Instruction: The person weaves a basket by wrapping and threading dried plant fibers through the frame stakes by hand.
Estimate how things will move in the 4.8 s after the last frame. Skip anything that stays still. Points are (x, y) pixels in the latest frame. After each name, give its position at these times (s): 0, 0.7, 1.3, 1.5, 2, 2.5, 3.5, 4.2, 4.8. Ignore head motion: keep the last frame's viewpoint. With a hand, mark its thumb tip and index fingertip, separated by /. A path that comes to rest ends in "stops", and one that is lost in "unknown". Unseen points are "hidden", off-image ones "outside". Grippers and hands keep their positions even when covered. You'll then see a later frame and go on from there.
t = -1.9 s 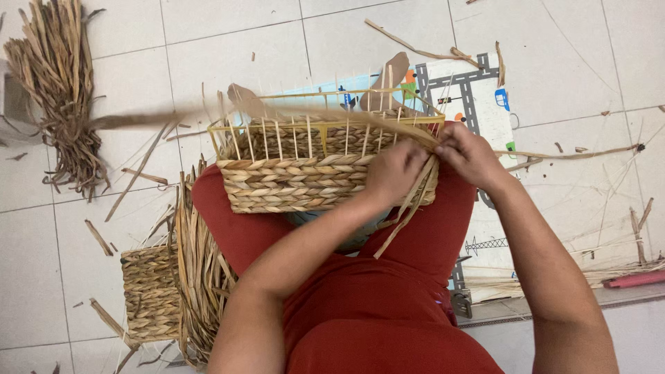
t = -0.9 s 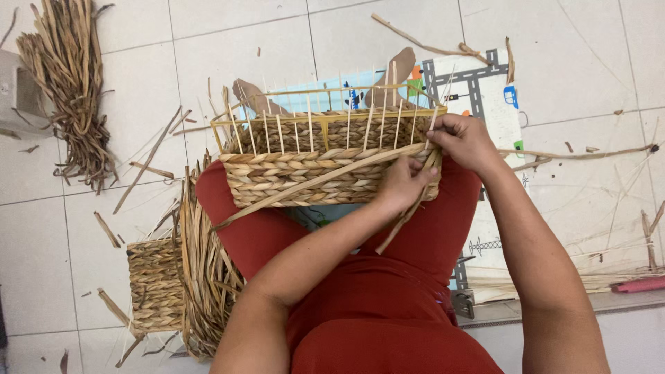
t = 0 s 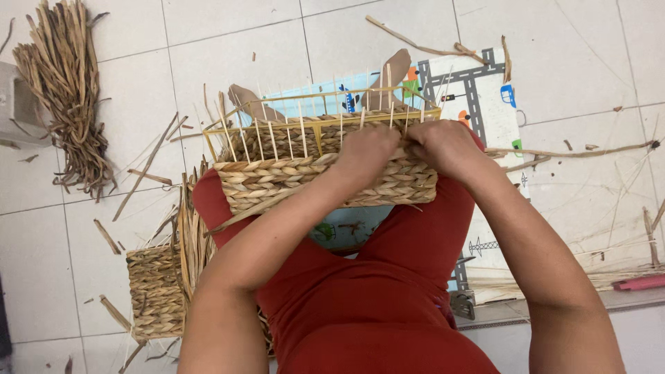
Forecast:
rectangular woven basket with yellow frame: (325, 151) (329, 152) (331, 150) (331, 148) (332, 149) (335, 149) (339, 149) (339, 145) (346, 152)
long dark-tipped dried fiber strand: (291, 193) (241, 259) (318, 168) (282, 150) (293, 69) (288, 160) (284, 185) (309, 191) (329, 196)
left hand: (390, 155)/(385, 146) (416, 166)/(417, 166) (392, 163)/(392, 153) (381, 142)/(381, 137) (388, 146)/(389, 144) (394, 151)/(387, 139) (365, 143)/(369, 144) (378, 149)/(375, 147) (271, 173)/(276, 177)
right hand: (410, 148)/(414, 145) (413, 145)/(420, 137) (412, 135)/(408, 129) (412, 136)/(407, 131) (401, 144)/(408, 141) (403, 151)/(400, 145) (385, 149)/(388, 140) (391, 143)/(392, 140) (390, 138)/(389, 136)

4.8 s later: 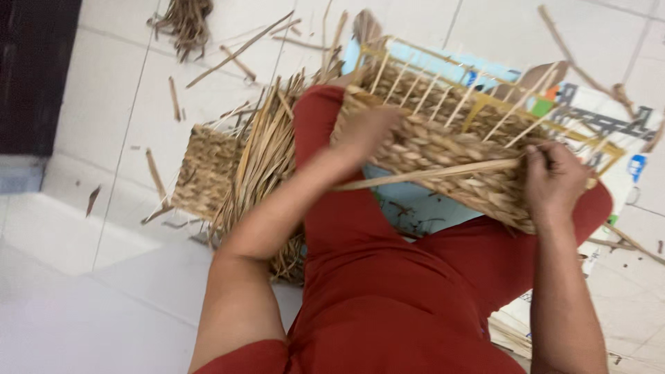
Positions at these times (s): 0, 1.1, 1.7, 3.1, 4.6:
rectangular woven basket with yellow frame: (473, 140) (485, 129) (480, 124) (475, 130) (476, 135)
long dark-tipped dried fiber strand: (426, 173) (426, 172) (395, 171) (383, 116) (395, 108)
long golden dried fiber strand: hidden (263, 119) (353, 155) (378, 118) (376, 127)
left hand: (385, 121)/(385, 127) (258, 147)/(259, 149) (319, 152)/(319, 150) (511, 158)/(511, 150) (506, 145)/(498, 143)
right hand: (533, 151)/(532, 147) (560, 166)/(560, 167) (481, 139)/(481, 116) (519, 175)/(524, 174) (521, 146)/(523, 143)

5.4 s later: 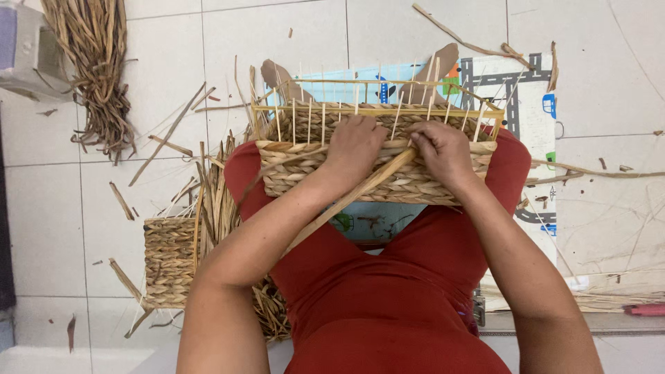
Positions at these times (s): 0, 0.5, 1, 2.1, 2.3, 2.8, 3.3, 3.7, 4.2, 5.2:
long dark-tipped dried fiber strand: (291, 158) (301, 146) (285, 148) (306, 219) (310, 217) (282, 152) (248, 76) (282, 71) (367, 46) (492, 157)
long golden dried fiber strand: (338, 206) (394, 169) (280, 157) (292, 116) (292, 116) (288, 122) (280, 119) (275, 165) (327, 219) (326, 235)
left hand: (371, 142)/(376, 137) (381, 180)/(384, 154) (367, 148)/(369, 146) (373, 138)/(374, 133) (364, 143)/(368, 137) (364, 164)/(364, 150) (357, 137)/(359, 131) (328, 164)/(333, 154) (367, 134)/(370, 133) (364, 157)/(362, 157)
right hand: (414, 135)/(411, 131) (414, 135)/(411, 132) (404, 135)/(406, 132) (395, 145)/(390, 136) (394, 145)/(392, 140) (390, 131)/(393, 131) (374, 143)/(382, 138) (379, 133)/(385, 134) (385, 126)/(390, 123) (383, 139)/(387, 132)

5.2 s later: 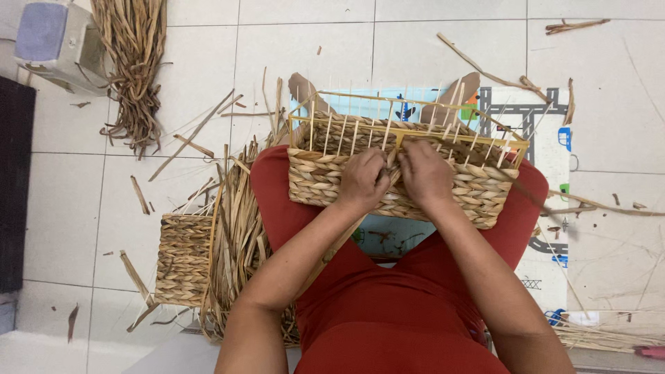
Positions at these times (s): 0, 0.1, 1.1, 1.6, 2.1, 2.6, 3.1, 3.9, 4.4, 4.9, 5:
long dark-tipped dried fiber strand: (509, 179) (528, 145) (461, 161) (344, 141) (338, 139) (342, 140) (312, 145) (358, 198) (325, 248) (335, 234) (386, 167)
long golden dried fiber strand: (341, 241) (340, 241) (341, 240) (341, 240) (341, 240) (321, 265) (323, 210) (326, 126) (321, 140) (309, 160) (313, 157)
left hand: (382, 169)/(381, 169) (390, 173)/(386, 174) (337, 148)/(335, 142) (301, 142)/(303, 136) (347, 170)/(348, 172) (389, 184)/(387, 163) (362, 158)/(366, 150) (324, 216)/(326, 203) (391, 174)/(388, 174) (371, 167)/(373, 155) (372, 186)/(377, 161)
right hand: (403, 154)/(407, 147) (400, 149)/(409, 153) (391, 183)/(391, 166) (419, 159)/(419, 146) (411, 154)/(406, 146) (414, 155)/(406, 149) (386, 165)/(390, 155) (390, 152)/(396, 154) (392, 156)/(395, 155) (393, 146)/(389, 141) (392, 146)/(391, 143)

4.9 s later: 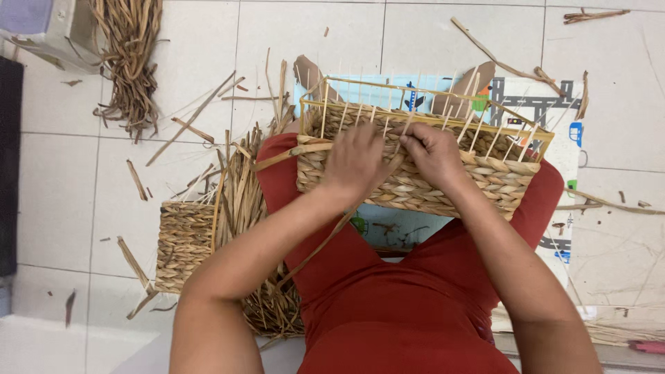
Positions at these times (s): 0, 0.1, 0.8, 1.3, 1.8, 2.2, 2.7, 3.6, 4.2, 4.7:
long dark-tipped dried fiber strand: (338, 226) (392, 158) (305, 89) (271, 84) (292, 139) (281, 137) (275, 171) (257, 147) (287, 154) (264, 144)
long golden dried fiber strand: (312, 149) (316, 146) (302, 152) (293, 186) (282, 169) (273, 155) (311, 162) (282, 177) (262, 187) (271, 174)
left hand: (377, 158)/(379, 145) (377, 178)/(383, 152) (374, 148)/(373, 145) (385, 152)/(381, 154) (347, 155)/(353, 142) (345, 134)/(347, 132) (376, 135)/(370, 143) (338, 135)/(333, 134) (360, 133)/(364, 140) (330, 150)/(332, 138)
right hand: (401, 137)/(396, 131) (400, 137)/(398, 133) (388, 141)/(394, 141) (385, 138)/(386, 131) (384, 132)/(380, 129) (364, 145)/(374, 145) (382, 143)/(383, 141) (370, 129)/(378, 129) (366, 140)/(369, 140) (357, 136)/(355, 134)

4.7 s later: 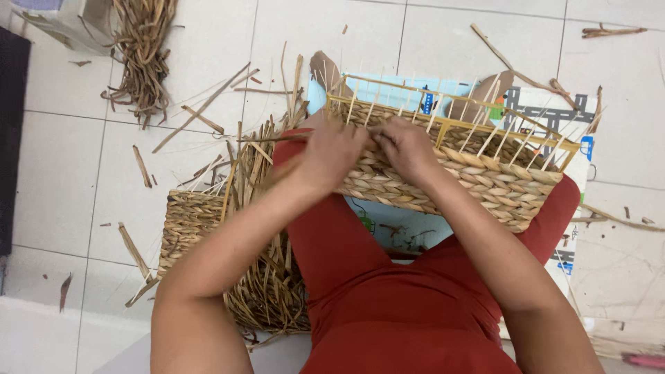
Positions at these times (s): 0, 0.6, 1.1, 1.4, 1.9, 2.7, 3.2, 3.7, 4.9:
rectangular woven basket with yellow frame: (445, 154) (453, 152) (449, 152) (448, 149) (441, 150) (442, 149) (420, 152) (412, 147) (414, 149)
long dark-tipped dried fiber strand: (281, 138) (290, 150) (327, 154) (346, 156) (260, 125) (298, 73) (313, 131) (280, 127) (263, 121)
long golden dried fiber strand: (286, 169) (299, 130) (317, 149) (325, 110) hidden hidden (305, 185) (309, 177) (295, 185)
tan dried fiber strand: hidden hidden hidden hidden hidden hidden hidden (231, 159) (266, 189)
left hand: (346, 148)/(348, 137) (362, 149)/(364, 145) (358, 133)/(356, 146) (346, 140)/(338, 131) (327, 128)/(330, 118) (347, 138)/(342, 138) (289, 133)/(294, 133) (235, 189)/(236, 186) (253, 194)/(254, 193)
right hand: (375, 137)/(373, 134) (364, 132)/(372, 136) (372, 129)/(375, 128) (362, 138)/(363, 139) (361, 126)/(363, 122) (355, 123)/(356, 121) (349, 114)/(351, 114) (354, 115)/(355, 113) (313, 143)/(306, 126)

